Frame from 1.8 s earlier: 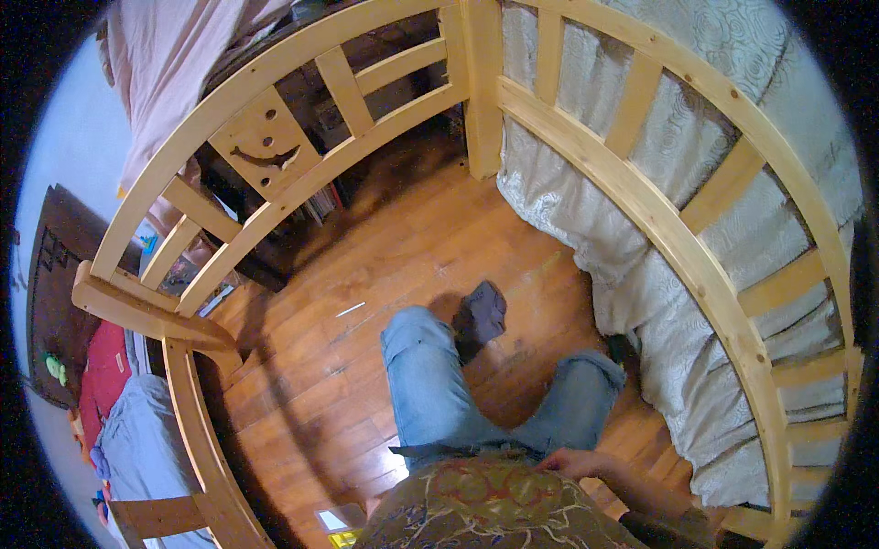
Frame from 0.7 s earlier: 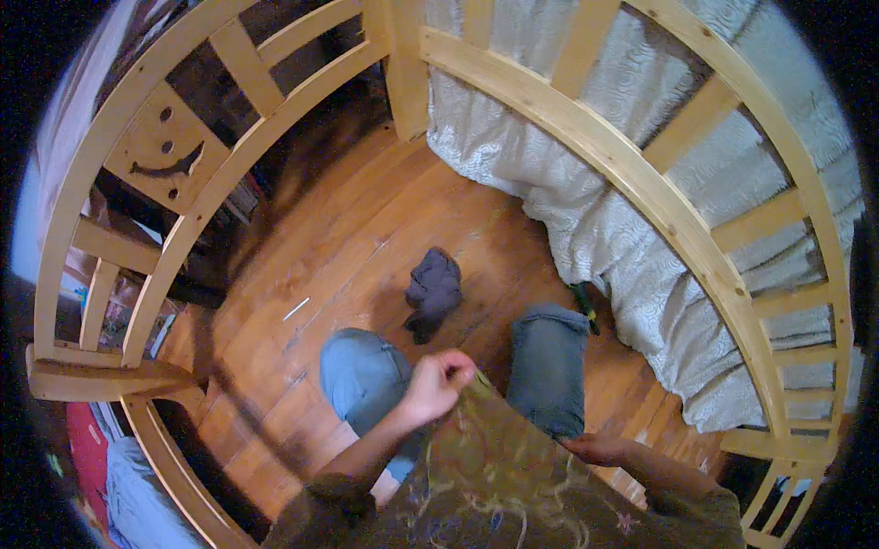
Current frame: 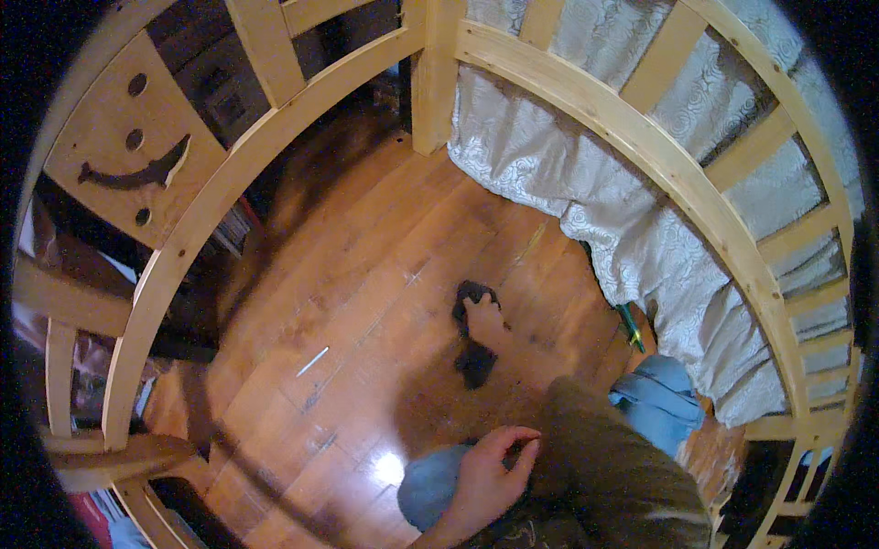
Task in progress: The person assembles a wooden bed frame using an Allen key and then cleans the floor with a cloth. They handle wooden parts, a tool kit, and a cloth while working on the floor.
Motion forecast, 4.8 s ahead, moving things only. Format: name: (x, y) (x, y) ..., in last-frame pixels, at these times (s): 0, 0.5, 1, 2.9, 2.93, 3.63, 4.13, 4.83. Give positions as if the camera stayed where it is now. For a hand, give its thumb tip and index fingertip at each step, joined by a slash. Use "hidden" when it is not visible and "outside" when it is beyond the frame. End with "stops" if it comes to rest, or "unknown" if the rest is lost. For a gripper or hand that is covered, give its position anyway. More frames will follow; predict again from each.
dark gray cloth: (474, 329) (581, 246) (509, 242) (335, 399) (352, 426) (272, 282) (256, 292) (307, 341)
left hand: (535, 447)/(532, 436) (494, 418)/(493, 407) (415, 384)/(410, 380) (433, 433)/(420, 436) (435, 432)/(423, 436) (370, 425)/(338, 444) (363, 418)/(336, 425) (369, 433)/(335, 440)
right hand: (474, 322)/(474, 300) (582, 239)/(572, 223) (499, 252)/(508, 232) (325, 401)/(315, 400) (342, 429)/(334, 433) (269, 300)/(265, 291) (242, 303)/(239, 305) (310, 330)/(279, 329)

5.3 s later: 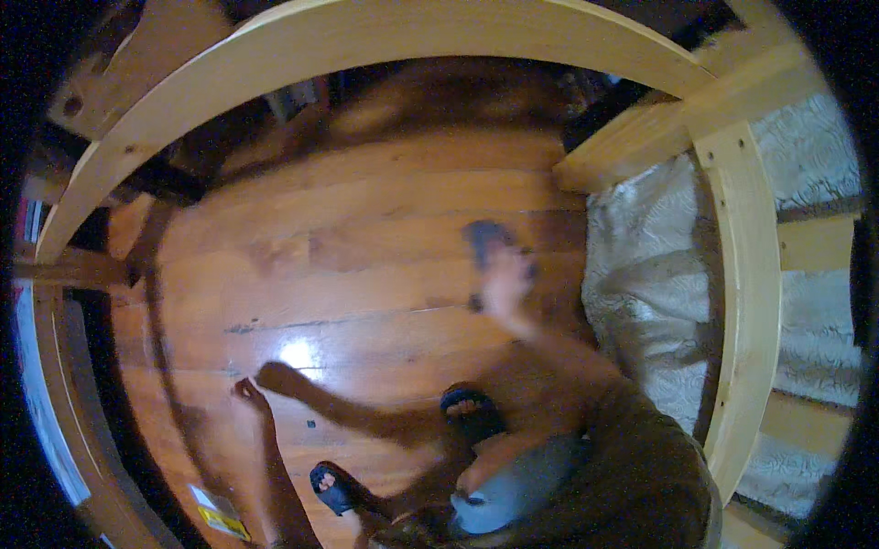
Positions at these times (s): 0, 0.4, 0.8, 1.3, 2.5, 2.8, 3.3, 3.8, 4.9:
dark gray cloth: (492, 254) (439, 303) (591, 365) (549, 246) (315, 492) (303, 319) (308, 484) (328, 506) (328, 506)
yellow Allen key case with clear lid: (220, 513) (220, 513) (220, 513) (220, 513) (220, 513) (220, 513) (222, 501) (233, 511) outside
left hand: (251, 388)/(243, 377) (240, 397)/(232, 385) (254, 369)/(249, 357) (249, 365)/(242, 351) outside/(318, 544) (272, 539)/(265, 540) (239, 517)/(243, 521) (251, 524)/(256, 525) outside
right hand: (490, 264)/(498, 239) (472, 310)/(455, 274) (587, 387)/(579, 362) (543, 247)/(556, 221) (308, 489)/(283, 496) (297, 327)/(279, 304) (314, 503)/(296, 500) (227, 477)/(222, 465) outside/(251, 539)

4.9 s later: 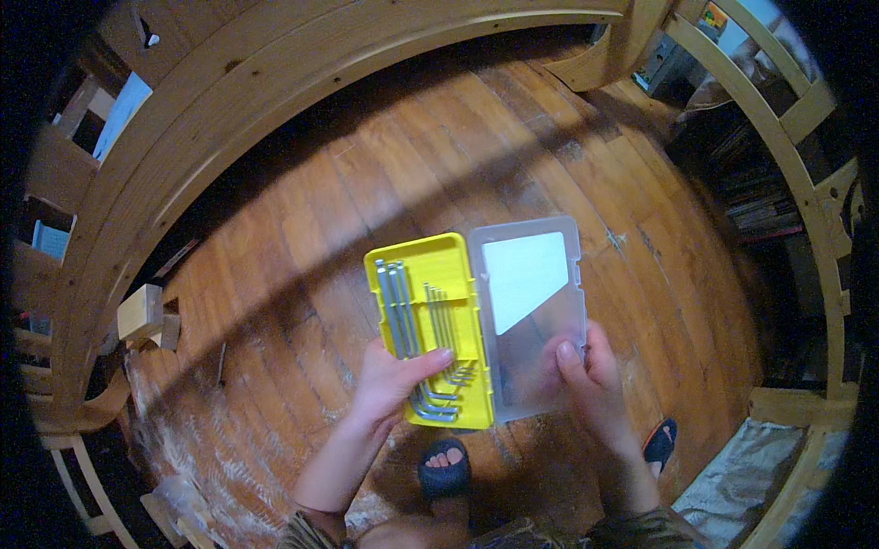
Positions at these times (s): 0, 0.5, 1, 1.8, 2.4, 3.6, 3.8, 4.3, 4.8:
yellow Allen key case with clear lid: (474, 324) (425, 281) (525, 263) (389, 272) (678, 139) hidden hidden hidden hidden
left hand: (447, 353)/(439, 327) (434, 324)/(423, 305) (499, 341)/(465, 294) (319, 290)/(347, 272) (519, 273)/(533, 260) (814, 123)/(812, 127) (820, 140)/(817, 142) (811, 162)/(809, 163) (809, 127)/(799, 120)
right hand: (570, 343)/(565, 330) (421, 350)/(461, 292) (485, 362)/(493, 286) (403, 401)/(407, 329) (736, 243)/(703, 223) unknown

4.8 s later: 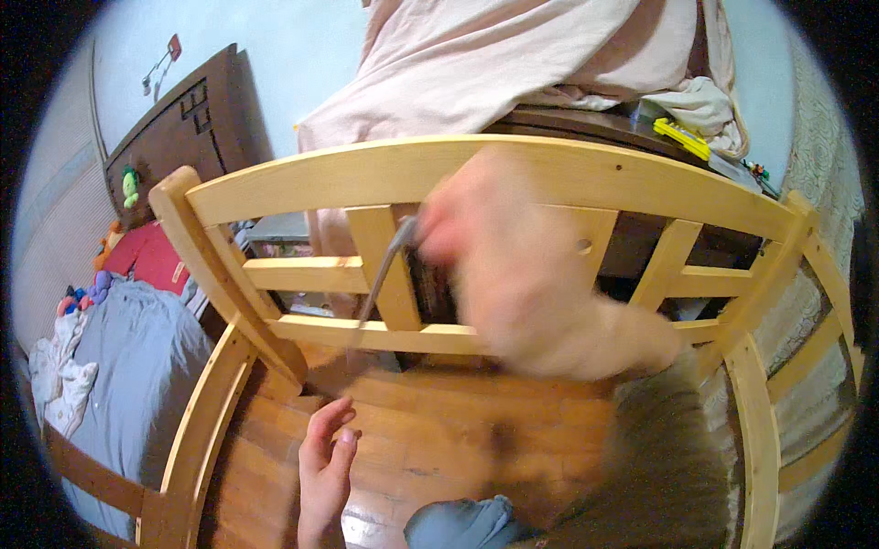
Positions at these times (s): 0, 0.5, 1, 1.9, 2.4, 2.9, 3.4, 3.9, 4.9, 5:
long silver Allen key: (382, 279) (368, 509) (580, 482) (684, 314) (680, 315) (682, 313) (689, 310) (685, 310) stops
left hand: (347, 427)/(349, 406) (376, 516)/(389, 523) (532, 504)/(533, 475) (670, 324)/(668, 331) (668, 326)/(665, 329) (670, 309)/(666, 329) (676, 313)/(675, 316) (681, 314)/(674, 324) (667, 302)/(664, 316) (663, 297)/(664, 313)
right hand: (455, 227)/(453, 224) (360, 514)/(369, 503) (542, 519)/(544, 517) (688, 309)/(679, 313) (685, 311)/(675, 315) (686, 309)/(676, 310) (693, 306)/(684, 308) stops

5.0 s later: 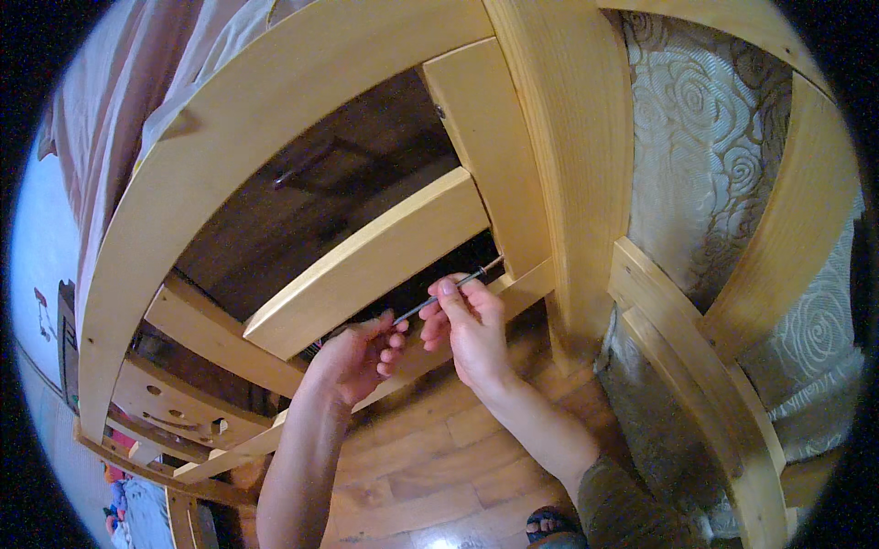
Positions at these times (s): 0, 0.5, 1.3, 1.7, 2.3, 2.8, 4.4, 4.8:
left hand: (382, 308)/(399, 330) (379, 315)/(396, 338) (387, 320)/(400, 352) (396, 319)/(413, 333) (372, 315)/(400, 340) (401, 331)/(397, 327) (395, 321)/(410, 345) (402, 319)/(407, 340)
right hand: (446, 281)/(433, 292) (447, 284)/(433, 291) (457, 285)/(443, 289) (465, 283)/(451, 286) (451, 278)/(441, 287) (455, 282)/(446, 285) (456, 277)/(449, 282) (446, 289)/(439, 293)

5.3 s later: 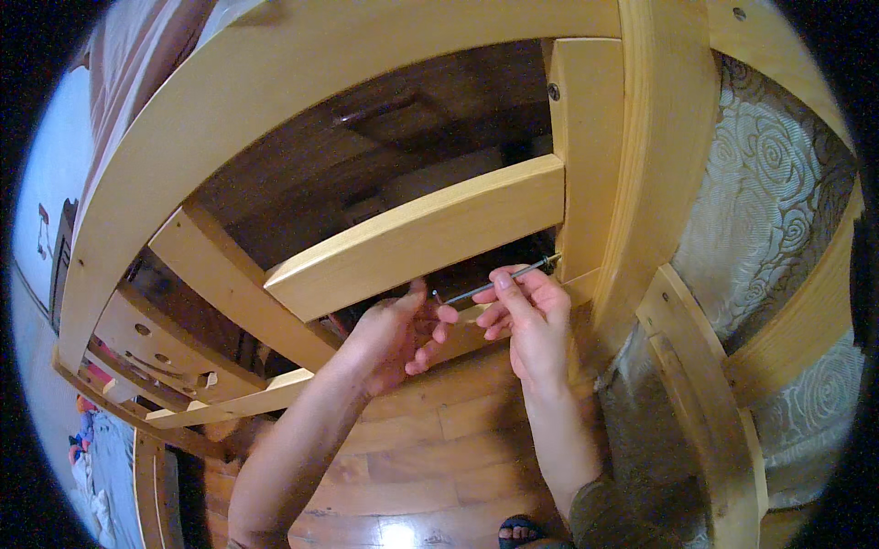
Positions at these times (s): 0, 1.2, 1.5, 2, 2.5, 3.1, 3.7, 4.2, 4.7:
left hand: (429, 287)/(450, 320) (439, 290)/(453, 307) (441, 290)/(435, 293) (429, 281)/(443, 298) (444, 311)/(431, 305) (441, 291)/(436, 289) (431, 278)/(449, 305) (443, 309)/(427, 311) (438, 280)/(439, 301)

